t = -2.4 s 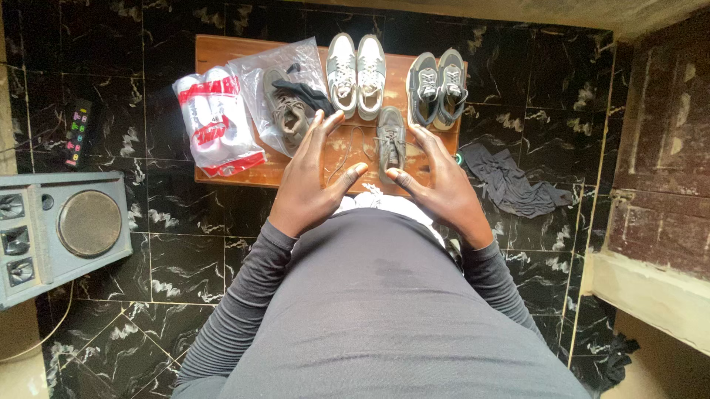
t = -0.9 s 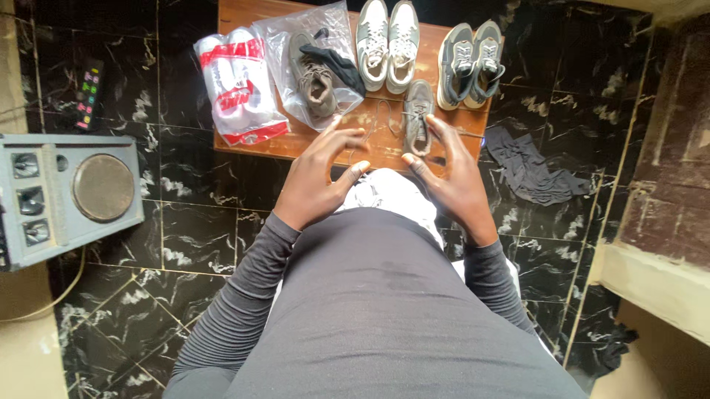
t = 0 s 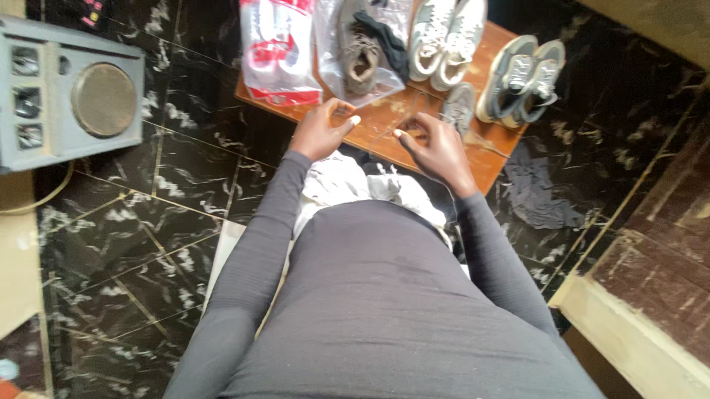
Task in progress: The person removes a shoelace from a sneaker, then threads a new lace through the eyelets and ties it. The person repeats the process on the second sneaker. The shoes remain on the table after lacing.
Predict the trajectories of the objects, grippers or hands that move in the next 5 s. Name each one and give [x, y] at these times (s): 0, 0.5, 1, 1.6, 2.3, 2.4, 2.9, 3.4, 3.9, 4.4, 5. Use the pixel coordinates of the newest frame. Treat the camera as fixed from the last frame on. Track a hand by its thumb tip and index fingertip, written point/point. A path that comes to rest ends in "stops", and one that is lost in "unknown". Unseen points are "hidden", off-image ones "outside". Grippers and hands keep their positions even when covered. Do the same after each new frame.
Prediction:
grey-brown suede sneaker: [457, 109] [457, 109] [457, 109] [457, 109] [457, 109] [457, 109] [457, 109] [457, 109] [444, 139] [428, 146] [438, 146]
black sock: [384, 42] [384, 42] [384, 42] [370, 76] [378, 144] [392, 146] [445, 151] [499, 164] [470, 166] stops
grey-brown shoelace: [455, 111] [455, 111] [455, 111] [455, 111] [455, 111] [455, 111] [455, 111] [455, 111] [443, 137] [432, 144] [439, 144]
left hand: [357, 119]/[350, 110] [329, 56]/[333, 62] [346, 81]/[344, 84] [349, 104]/[342, 93] [356, 110]/[358, 112] [374, 122]/[372, 122] [409, 156]/[411, 149] [382, 146]/[380, 143] [388, 165]/[383, 161] [382, 162]/[379, 157] [389, 159]/[386, 152]
right hand: [400, 133]/[404, 129] [367, 115]/[382, 102] [359, 80]/[385, 64] [376, 81]/[379, 73] [392, 160]/[393, 155] [411, 151]/[408, 150] [452, 137]/[459, 127] [497, 146]/[515, 144] [430, 158]/[442, 142] [416, 154]/[427, 169] [433, 165]/[443, 168]

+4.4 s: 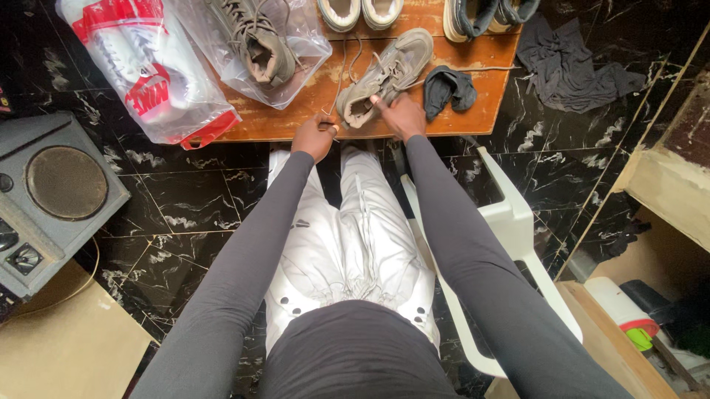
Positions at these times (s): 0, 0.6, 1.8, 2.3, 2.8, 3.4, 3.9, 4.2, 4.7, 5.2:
grey-brown suede sneaker: [385, 78] [399, 67] [391, 67] [390, 64] [358, 69] [379, 99] [334, 130] [340, 131] [360, 116] [369, 123]
grey-brown shoelace: [388, 73] [397, 66] [397, 72] [390, 74] [361, 62] [365, 104] [364, 94] [360, 120] [365, 115] [367, 106]
left hand: [337, 126]/[332, 119] [344, 118]/[339, 108] [345, 84]/[334, 83] [375, 94]/[360, 92] [312, 98]/[300, 99] [206, 163]/[283, 108] [206, 218]/[267, 169] [217, 237]/[285, 176] [197, 236]/[280, 181] [248, 276]/[319, 167]
right hand: [372, 98]/[395, 105] [401, 98]/[415, 94] [467, 71]/[465, 66] [377, 93]/[398, 96] [366, 115]/[371, 123] [308, 238]/[342, 230] [335, 218]/[344, 200] [367, 199]/[371, 181] [385, 214]/[392, 202] [381, 200]/[390, 182]

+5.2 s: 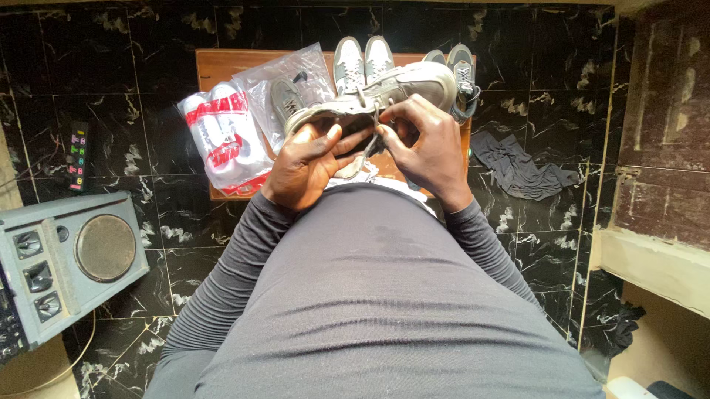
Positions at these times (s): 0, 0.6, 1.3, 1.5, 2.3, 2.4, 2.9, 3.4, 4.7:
grey-brown suede sneaker: [377, 100] [374, 99] [373, 107] [376, 107] [361, 108] [363, 109] [352, 123] [349, 116] [355, 119]
grey-brown shoelace: [375, 114] [377, 116] [376, 120] [373, 120] [368, 125] [369, 123] [356, 134] [355, 129] [359, 135]
left hand: [334, 129]/[360, 106] [333, 126]/[351, 104] [347, 135]/[354, 116] [332, 131]/[341, 114] [329, 117]/[330, 134] [329, 103]/[326, 113] [318, 96]/[320, 118] stops
right hand: [383, 128]/[386, 121] [394, 128]/[390, 118] [384, 130]/[388, 127] [384, 140]/[389, 133] [384, 124]/[392, 129] [380, 130]/[390, 131] [364, 137]/[376, 142] [366, 136]/[370, 133] [372, 163]/[379, 162]

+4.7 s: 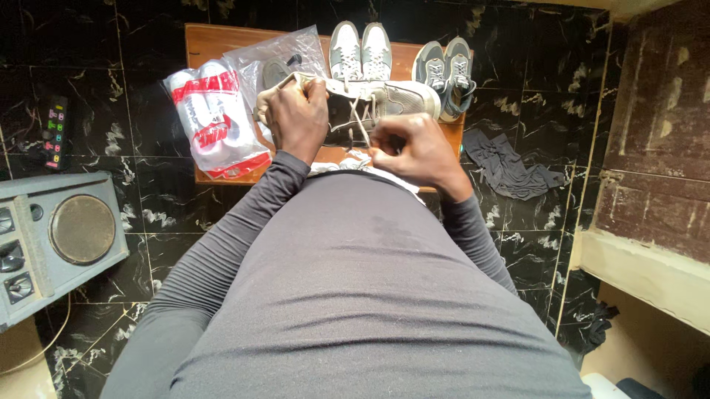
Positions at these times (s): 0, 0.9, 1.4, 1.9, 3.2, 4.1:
grey-brown suede sneaker: [355, 106] [353, 104] [352, 104] [354, 105] [351, 100] [354, 89]
grey-brown shoelace: [359, 122] [360, 119] [359, 123] [362, 121] [355, 118] [361, 107]
left hand: [318, 81]/[314, 103] [326, 81]/[322, 104] [327, 82]/[325, 105] [317, 78]/[320, 95] [315, 80]/[313, 93] [313, 73]/[318, 86]
right hand: [371, 151]/[379, 151] [368, 121]/[376, 116] [369, 128]/[375, 123] [384, 144]/[385, 142] [370, 133]/[375, 134] [374, 123]/[382, 114]

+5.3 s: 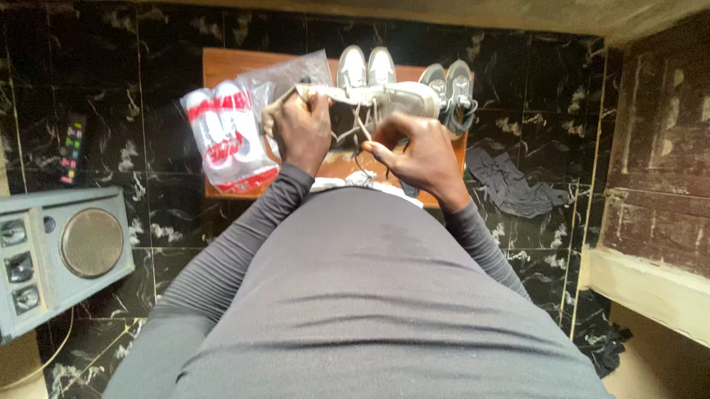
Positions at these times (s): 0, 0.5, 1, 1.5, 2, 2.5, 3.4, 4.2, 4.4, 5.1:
grey-brown shoelace: [362, 126] [361, 134] [364, 133] [363, 129] [361, 130] [364, 130] [359, 130] [357, 143] [366, 124] [370, 127]
left hand: [320, 96]/[323, 110] [322, 100]/[323, 110] [323, 101]/[326, 116] [327, 98]/[327, 110] [323, 99]/[326, 109] [324, 97]/[328, 107] [300, 91]/[310, 101] [334, 94]/[329, 117] [333, 94]/[328, 118] [334, 91]/[330, 112]
right hand: [367, 147]/[376, 142] [378, 148]/[378, 146] [377, 148]/[379, 150] [371, 132]/[373, 130] [370, 134]/[373, 131] [367, 143]/[376, 138] [377, 157]/[380, 158] [371, 132]/[364, 133] [392, 96]/[382, 98] [392, 103]/[384, 107]

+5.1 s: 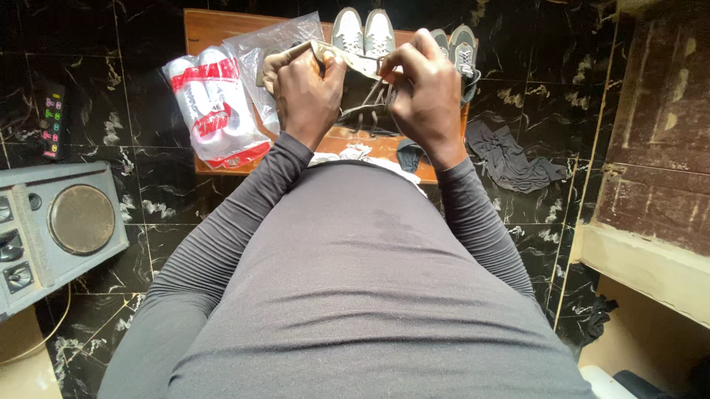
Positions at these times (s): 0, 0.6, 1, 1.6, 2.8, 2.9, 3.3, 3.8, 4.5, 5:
grey-brown shoelace: [374, 98] [360, 117] [370, 110] [376, 101] [363, 110] [370, 106] [355, 114] [362, 110] [361, 115] [368, 106]
left hand: [335, 57]/[331, 81] [344, 60]/[333, 85] [345, 64]/[334, 84] [346, 65]/[338, 80] [345, 63]/[337, 79] [342, 63]/[336, 80] [346, 62]/[335, 79] [347, 63]/[341, 75] [351, 62]/[345, 75] [348, 61]/[337, 79]
right hand: [399, 71]/[390, 76] [371, 111]/[365, 110] [387, 94]/[376, 95] [399, 77]/[392, 77] [370, 92]/[370, 95] [384, 78]/[382, 80] [366, 111]/[359, 102] [378, 96]/[362, 97] [377, 106]/[365, 104] [385, 97]/[368, 87]

